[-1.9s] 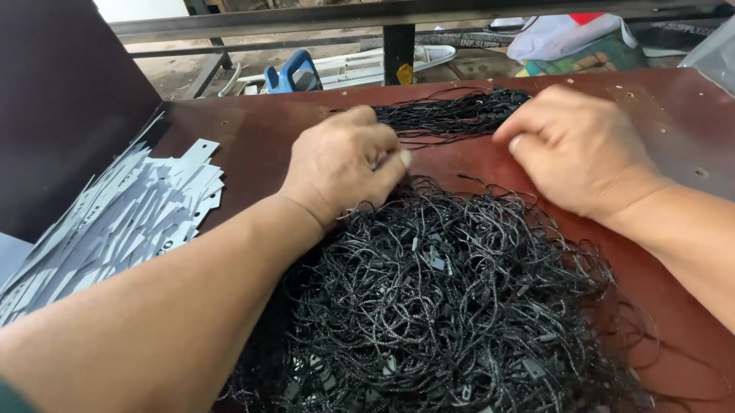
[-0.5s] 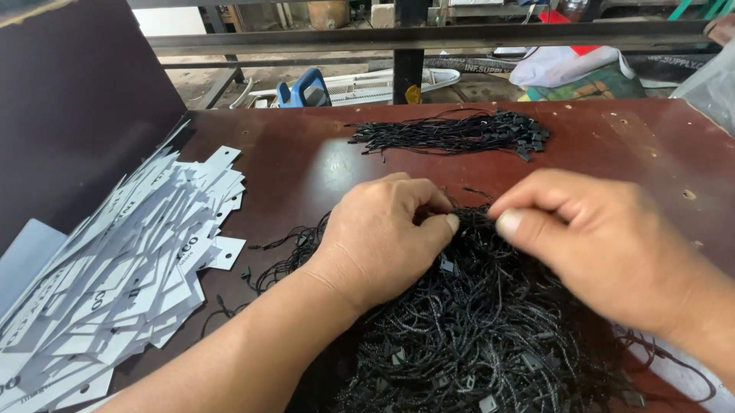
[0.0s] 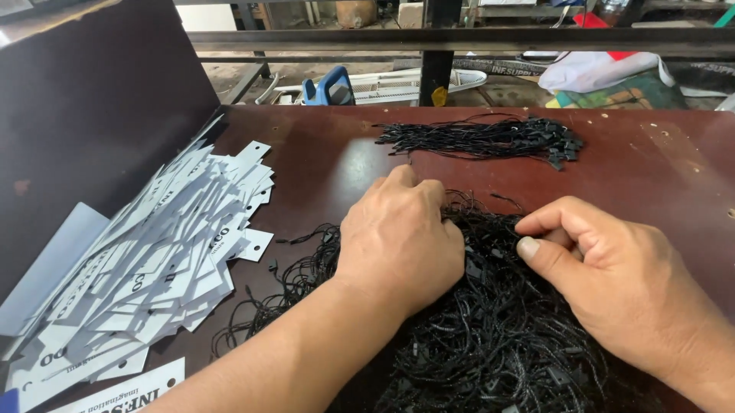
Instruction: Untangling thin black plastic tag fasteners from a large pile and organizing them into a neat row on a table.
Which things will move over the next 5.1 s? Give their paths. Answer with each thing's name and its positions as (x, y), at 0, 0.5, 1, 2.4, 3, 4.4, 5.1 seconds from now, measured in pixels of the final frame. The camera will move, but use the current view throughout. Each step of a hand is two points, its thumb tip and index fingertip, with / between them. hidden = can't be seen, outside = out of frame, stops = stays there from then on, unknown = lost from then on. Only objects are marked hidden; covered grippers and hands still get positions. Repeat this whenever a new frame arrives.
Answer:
black string tag fastener: hidden hidden (466, 211) (483, 226) (534, 275) (565, 170) (535, 146)
left hand: (443, 223)/(429, 225) (436, 236)/(443, 236) (441, 211)/(460, 201) (471, 224)/(461, 221) (463, 219)/(442, 224) (480, 203)/(461, 200) (417, 170)/(413, 205)
right hand: (530, 248)/(523, 244) (526, 254)/(521, 247) (483, 205)/(470, 200) (489, 204)/(479, 192) (529, 218)/(510, 180) unknown

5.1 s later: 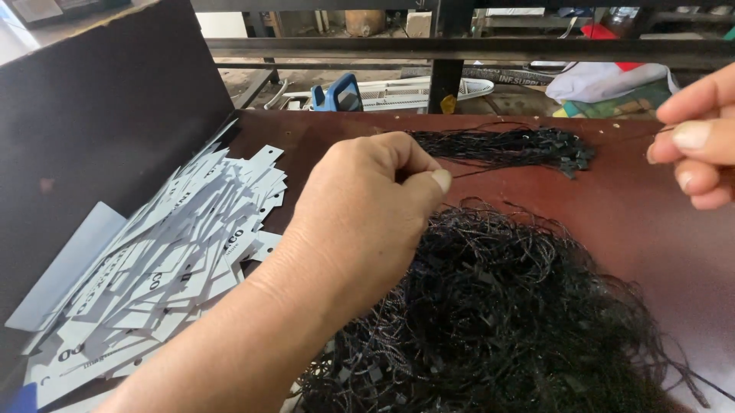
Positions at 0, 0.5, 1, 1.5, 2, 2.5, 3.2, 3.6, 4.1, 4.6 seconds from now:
black string tag fastener: (551, 155) (505, 167) (505, 193) (497, 165) (495, 164) hidden hidden hidden hidden hidden
left hand: (437, 175)/(433, 209) (398, 157)/(397, 170) (422, 169)/(434, 175) (403, 150)/(413, 159) (430, 160)/(429, 171) (415, 176)/(416, 165) (478, 155)/(454, 112) (476, 164)/(452, 132) (478, 163)/(452, 130) (455, 124)/(426, 88)
right hand: (685, 131)/(662, 112) (605, 174)/(607, 178) (584, 185)/(581, 194) (585, 164)/(583, 173) (576, 175)/(554, 177) (590, 159)/(575, 156) (595, 131)/(554, 127) (563, 121)/(543, 111) (571, 126)/(557, 125) (585, 132)/(585, 105)

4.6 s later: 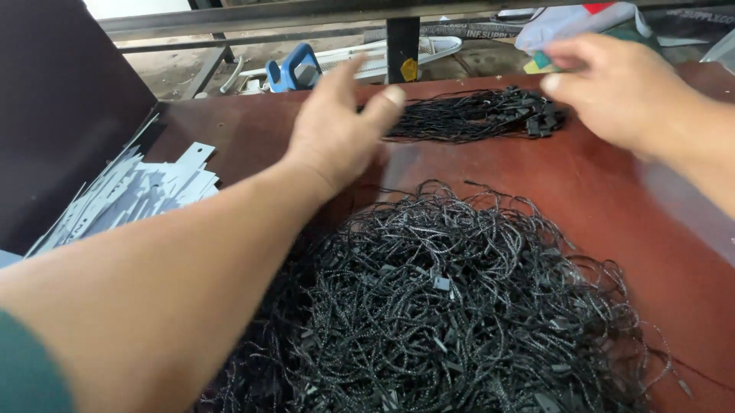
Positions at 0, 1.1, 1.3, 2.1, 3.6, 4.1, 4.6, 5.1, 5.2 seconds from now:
black string tag fastener: hidden hidden hidden hidden (545, 280) (575, 270) (556, 200) (462, 171) (450, 174)
left hand: (399, 97)/(364, 56) (386, 150)/(388, 172) (439, 242)/(405, 258) (545, 388)/(483, 363) (544, 315)/(550, 286) (454, 285)/(466, 257) (534, 235)/(526, 267) (336, 188)/(328, 207) (315, 184)/(311, 208)
right hand: (549, 89)/(547, 56) (507, 228)/(498, 228) (508, 310)/(514, 295) (519, 356)/(549, 367) (556, 279)/(569, 274) (610, 269)/(601, 252) (577, 157)/(570, 144) (581, 152)/(582, 145) (571, 160)/(572, 155)

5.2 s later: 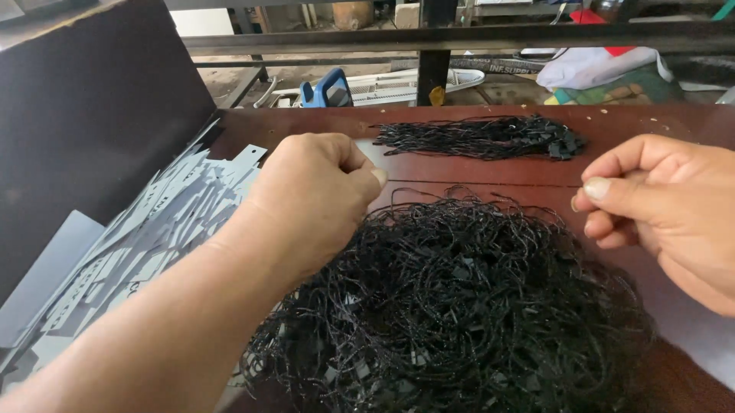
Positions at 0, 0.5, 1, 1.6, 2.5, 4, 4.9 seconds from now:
black string tag fastener: (482, 184) (467, 164) (468, 159) (473, 158) hidden hidden hidden
black string tag fastener: hidden hidden hidden hidden hidden (581, 167) (482, 158)
left hand: (370, 182)/(367, 200) (373, 160)/(384, 171) (379, 155)/(385, 161) (378, 158)/(388, 159) (440, 226)/(438, 223) (545, 201)/(540, 236) (377, 155)/(386, 167)
right hand: (591, 181)/(592, 176) (549, 158)/(545, 166) (555, 154)/(549, 160) (576, 161)/(555, 157) (565, 239)/(547, 227) (644, 132)/(630, 131) (589, 160)/(587, 167)

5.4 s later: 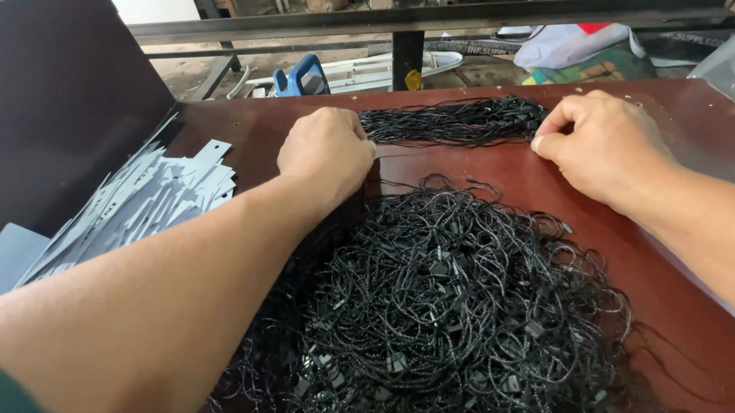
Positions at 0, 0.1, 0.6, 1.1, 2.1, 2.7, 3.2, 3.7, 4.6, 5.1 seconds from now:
black string tag fastener: hidden hidden hidden hidden hidden hidden (357, 182) (415, 193) (447, 192) (456, 110)
left hand: (357, 150)/(364, 152) (355, 149)/(362, 150) (355, 147)/(358, 148) (375, 155)/(385, 158) (261, 218)/(292, 203) (324, 203)/(332, 193) (338, 174)/(331, 194) (419, 203)/(411, 186) (403, 207)/(425, 189) (425, 152)/(406, 129)
right hand: (541, 141)/(542, 148) (539, 141)/(541, 145) (546, 133)/(537, 141) (545, 146)/(511, 149) (548, 166)/(530, 167) (545, 165)/(527, 166) (551, 161)/(530, 163) (420, 191)/(422, 198) (484, 186)/(460, 183) (493, 104)/(483, 110)

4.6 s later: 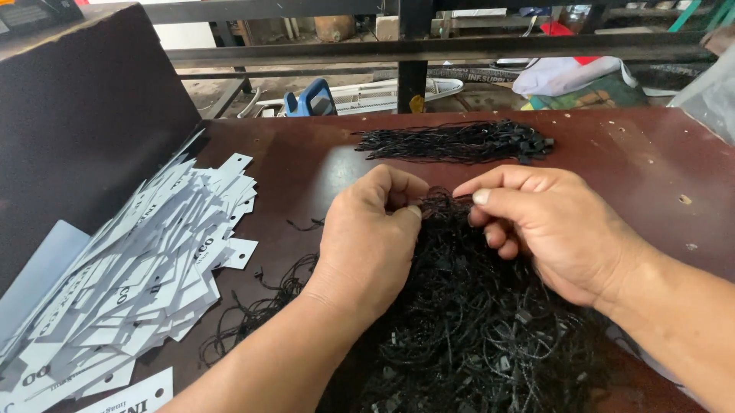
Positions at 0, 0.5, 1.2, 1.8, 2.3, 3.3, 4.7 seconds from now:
black string tag fastener: (446, 202) (453, 131) (476, 168) (451, 160) (498, 101) (457, 169) (443, 163)
left hand: (406, 214)/(426, 199) (427, 166)/(410, 147) (438, 179)/(438, 199) (370, 157)/(367, 171) (468, 113)/(464, 122) (374, 166)/(378, 172) (400, 213)/(406, 217)
right hand: (478, 197)/(457, 195) (485, 127)/(476, 132) (513, 155)/(511, 159) (547, 162)/(541, 159) (534, 93)/(532, 89) (537, 169)/(534, 172) (442, 224)/(430, 222)

